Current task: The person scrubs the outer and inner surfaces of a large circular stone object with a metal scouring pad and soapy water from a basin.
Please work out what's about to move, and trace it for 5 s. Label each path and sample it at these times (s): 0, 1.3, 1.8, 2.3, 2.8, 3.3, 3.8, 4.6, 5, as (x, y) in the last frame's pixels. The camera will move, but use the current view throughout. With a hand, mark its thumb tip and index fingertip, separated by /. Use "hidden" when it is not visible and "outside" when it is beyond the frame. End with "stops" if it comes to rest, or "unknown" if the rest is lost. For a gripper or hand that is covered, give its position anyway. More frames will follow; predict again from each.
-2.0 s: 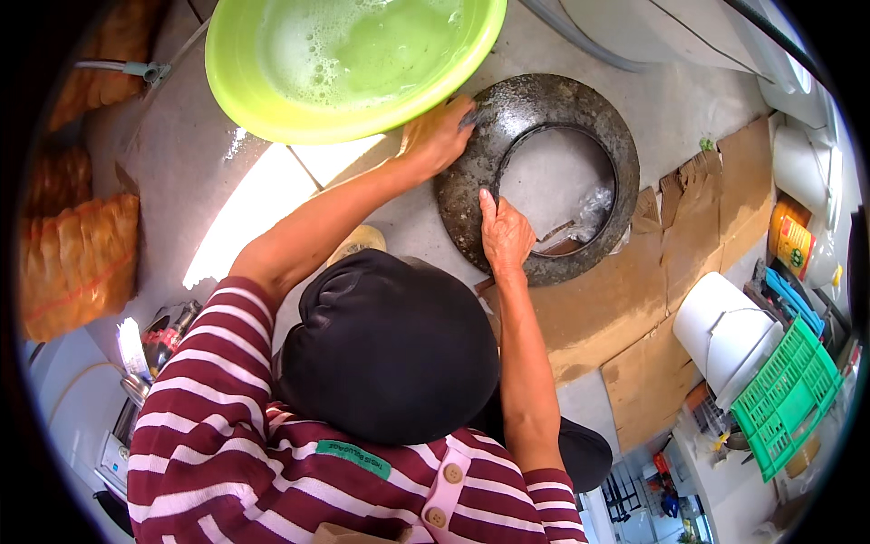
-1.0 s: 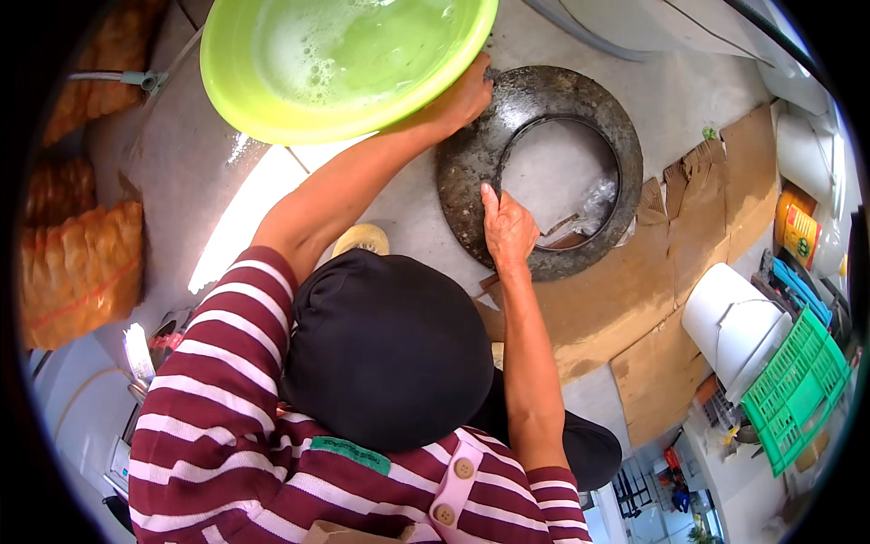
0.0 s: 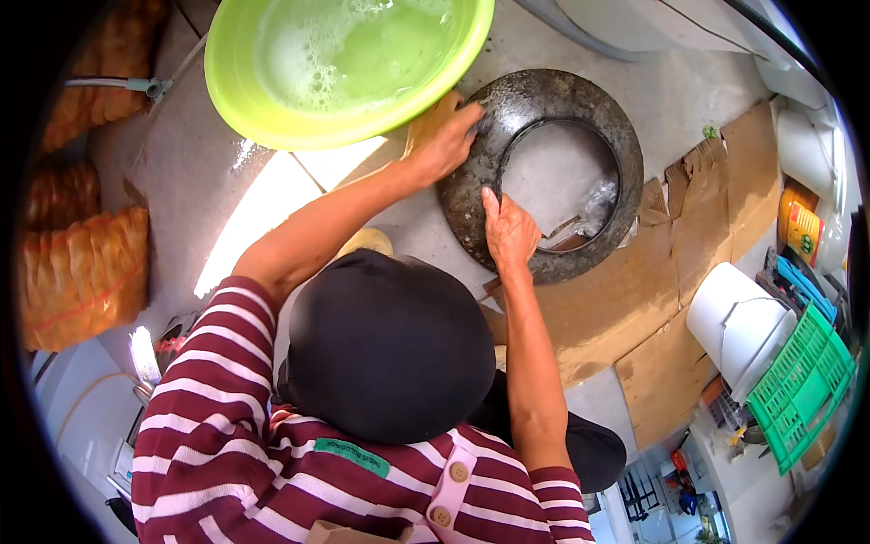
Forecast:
steel wool scouring pad: (470, 120) (485, 96) (470, 99) (494, 76) (479, 118) (489, 130) (486, 83) (496, 83) (508, 87)
left hand: (480, 117)/(479, 101) (487, 103)/(482, 89) (476, 104)/(473, 89) (495, 99)/(492, 85) (481, 119)/(479, 105) (492, 141)/(492, 128) (488, 104)/(488, 90) (492, 103)/(491, 89) (500, 108)/(496, 98)

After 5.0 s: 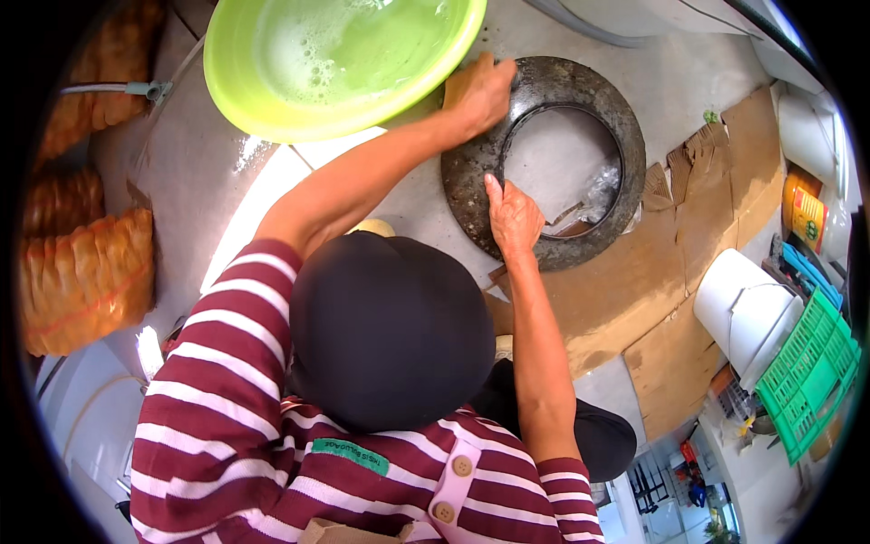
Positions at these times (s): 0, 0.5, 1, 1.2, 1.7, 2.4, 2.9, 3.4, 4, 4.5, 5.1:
steel wool scouring pad: (511, 78) (498, 126) (474, 133) (484, 81) (479, 118) (480, 83) (465, 110) (471, 135) (504, 64) (500, 67) (503, 135)
large dark circular ring: (545, 163) (550, 167) (550, 166) (544, 163) (549, 166) (546, 164) (547, 166) (551, 166) (548, 164) (549, 166) (556, 189)
left hand: (504, 99)/(499, 89) (498, 130)/(498, 118) (482, 136)/(483, 122) (484, 108)/(486, 92) (482, 120)/(479, 106) (481, 99)/(477, 83) (473, 113)/(466, 99) (479, 131)/(477, 114) (508, 77)/(504, 62) (502, 73)/(494, 59) (502, 141)/(500, 124)
right hand: (489, 177)/(501, 198) (491, 180)/(503, 201) (491, 179)/(502, 198) (489, 178)/(501, 198) (491, 178)/(503, 199) (490, 177)/(502, 198) (491, 175)/(503, 198) (492, 178)/(503, 199) (491, 174)/(503, 196) (492, 175)/(503, 199) (508, 208)/(519, 229)

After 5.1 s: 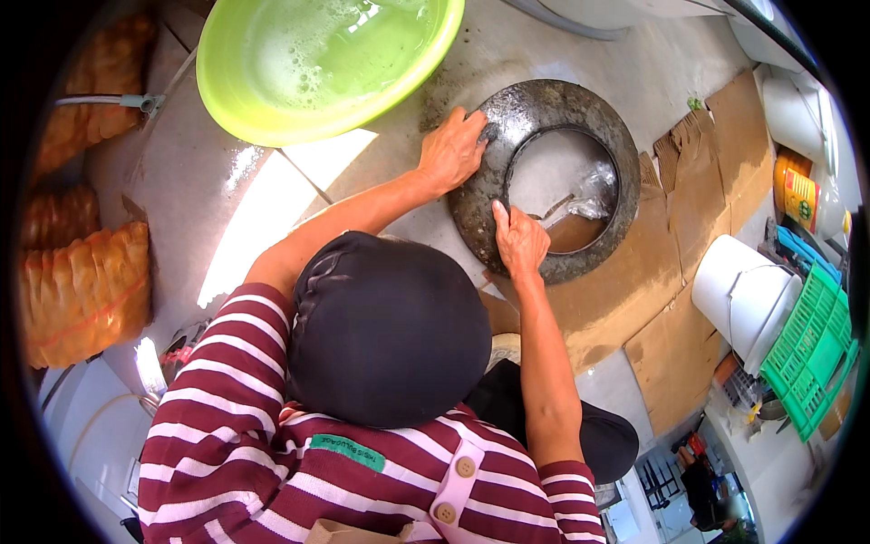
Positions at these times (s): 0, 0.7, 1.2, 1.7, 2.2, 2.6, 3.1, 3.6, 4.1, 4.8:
steel wool scouring pad: (487, 131) (496, 89) (501, 90) (497, 99) (488, 115) (489, 109) (495, 100) (511, 82) (505, 82) (488, 110)
left hand: (486, 137)/(483, 120) (495, 100)/(493, 87) (497, 100)/(496, 87) (497, 105)/(497, 89) (494, 117)/(493, 102) (495, 112)/(494, 97) (494, 109)/(496, 97) (508, 95)/(507, 81) (502, 95)/(500, 82) (488, 112)/(486, 99)

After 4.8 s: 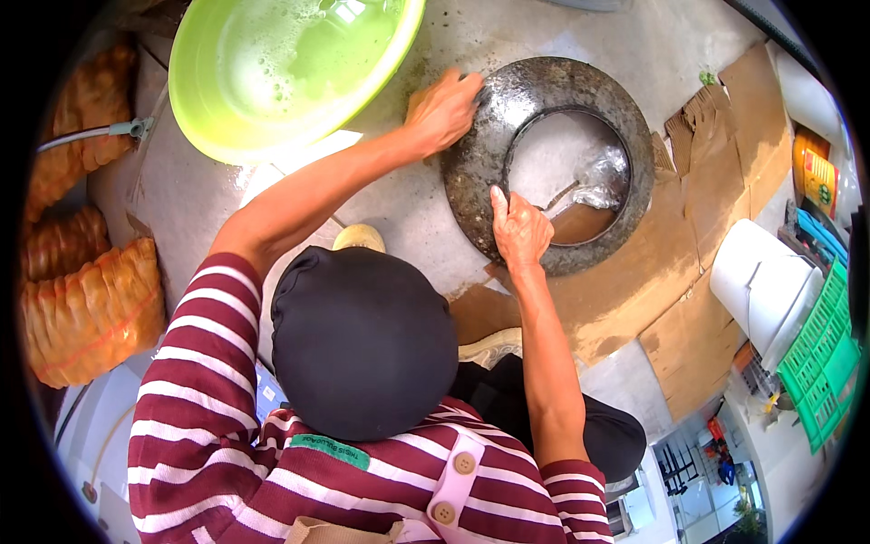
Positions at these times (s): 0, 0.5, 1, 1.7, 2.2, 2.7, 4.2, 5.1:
steel wool scouring pad: (478, 95) (496, 73) (494, 66) (485, 96) (490, 72) (495, 67) (484, 107) (495, 65)
left hand: (478, 97)/(475, 84) (492, 85)/(489, 71) (489, 77)/(485, 65) (482, 103)/(479, 89) (489, 79)/(487, 64) (494, 78)/(485, 65) (480, 118)/(477, 104) (489, 75)/(485, 64)

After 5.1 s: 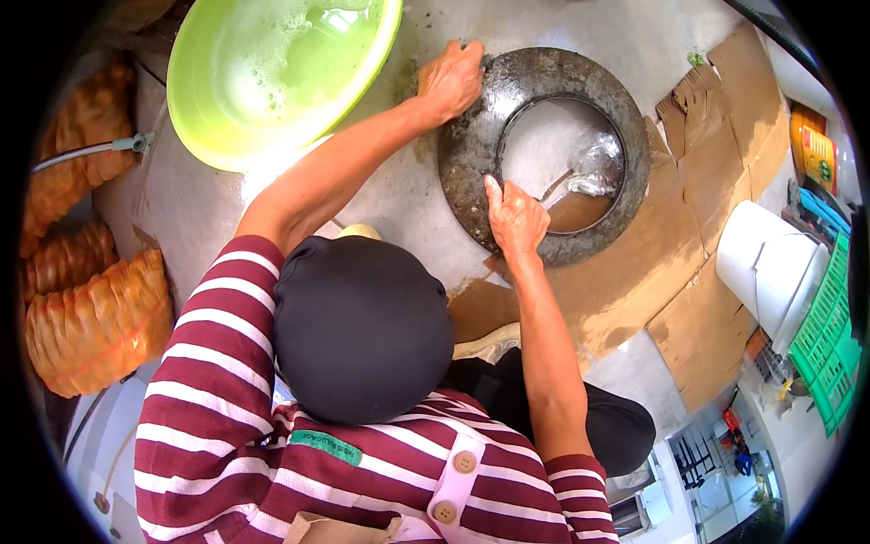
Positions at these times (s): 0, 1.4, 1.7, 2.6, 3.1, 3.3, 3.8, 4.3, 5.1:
steel wool scouring pad: (483, 63) (478, 78) (486, 103) (468, 94) (479, 71) (478, 90) (478, 122) (500, 110) (486, 122)
left hand: (477, 72)/(472, 62) (477, 91)/(471, 80) (479, 106)/(475, 96) (473, 98)/(469, 86) (480, 82)/(473, 72) (478, 97)/(471, 87) (485, 129)/(482, 119) (497, 115)/(494, 105) (483, 134)/(483, 130)

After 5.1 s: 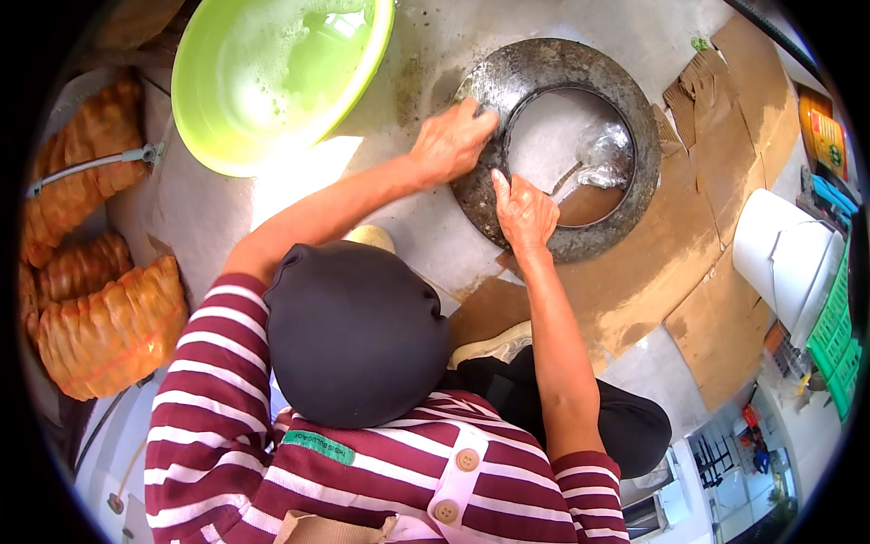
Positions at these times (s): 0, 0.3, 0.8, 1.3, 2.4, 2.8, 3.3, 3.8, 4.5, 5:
steel wool scouring pad: (487, 117) (485, 90) (461, 114) (462, 121) (488, 83) (326, 25) (318, 22) (488, 116) (518, 56) (493, 70)
left hand: (485, 130)/(484, 126) (483, 104)/(478, 94) (468, 115)/(464, 103) (463, 130)/(458, 114) (405, 147)/(436, 125) (411, 184)/(438, 169) (424, 186)/(445, 177) (497, 214)/(523, 188) (514, 195)/(528, 150) (510, 191)/(526, 152)
right hand: (494, 174)/(512, 197) (494, 173)/(511, 195) (495, 174)/(512, 196) (496, 173)/(512, 194) (468, 86)/(493, 45) (341, 26)/(323, 25) (327, 21)/outside (494, 137)/(476, 116) (520, 64)/(504, 58) (493, 81)/(478, 76)

